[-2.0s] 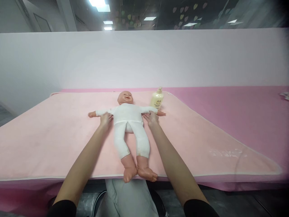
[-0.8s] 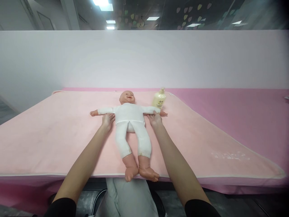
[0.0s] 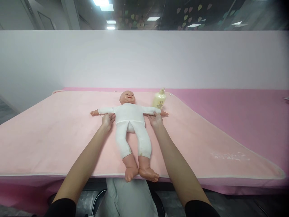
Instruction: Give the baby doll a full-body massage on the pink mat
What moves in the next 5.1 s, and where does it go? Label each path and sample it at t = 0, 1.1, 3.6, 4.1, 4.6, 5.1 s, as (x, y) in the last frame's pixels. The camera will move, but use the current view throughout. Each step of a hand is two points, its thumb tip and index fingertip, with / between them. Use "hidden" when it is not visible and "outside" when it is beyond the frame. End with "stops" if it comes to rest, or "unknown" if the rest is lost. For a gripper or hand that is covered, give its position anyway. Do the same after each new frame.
left hand: (112, 115)/(112, 112) (120, 127)/(123, 121) (115, 111)/(119, 105) (116, 112)/(118, 105) (116, 111)/(116, 102) (110, 105)/(103, 98)
right hand: (153, 113)/(154, 110) (151, 110)/(155, 109) (145, 114)/(141, 107) (145, 115)/(143, 108) (144, 113)/(142, 107) (146, 107)/(149, 104)

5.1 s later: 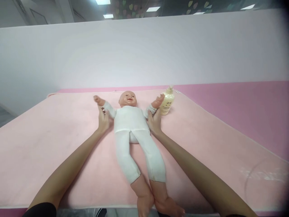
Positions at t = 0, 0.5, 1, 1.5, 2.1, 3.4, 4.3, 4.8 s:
left hand: (108, 109)/(100, 101) (114, 105)/(117, 104) (116, 118)/(114, 111) (116, 114)/(117, 111) (116, 107)/(115, 114) stops
right hand: (150, 110)/(154, 106) (139, 105)/(140, 108) (147, 119)/(146, 113) (145, 114)/(145, 109) (143, 105)/(143, 111) (142, 108)/(142, 112) stops

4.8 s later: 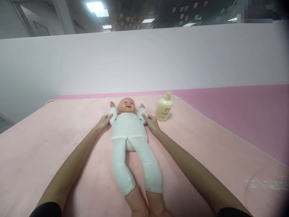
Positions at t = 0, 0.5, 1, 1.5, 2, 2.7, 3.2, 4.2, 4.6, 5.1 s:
left hand: (114, 114)/(114, 119) (111, 128)/(110, 126) (113, 114)/(113, 121) (114, 124)/(115, 120) (112, 124)/(114, 120) (114, 120)/(115, 122) (114, 117)/(115, 121) (113, 116)/(114, 118) (115, 114)/(113, 119) (112, 123)/(108, 120)
right hand: (143, 115)/(143, 118) (148, 127)/(148, 125) (141, 114)/(143, 121) (144, 120)/(141, 119) (145, 125)/(144, 124) (143, 122)/(142, 122) (143, 121)/(141, 122) (142, 121)/(142, 124) (139, 115)/(139, 119) unknown

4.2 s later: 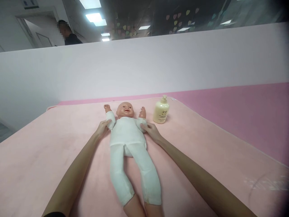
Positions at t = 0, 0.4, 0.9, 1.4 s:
left hand: (111, 121)/(113, 123) (114, 118)/(112, 124) (110, 128)/(107, 125) (90, 129)/(78, 124)
right hand: (140, 125)/(140, 127) (137, 119)/(138, 123) unknown

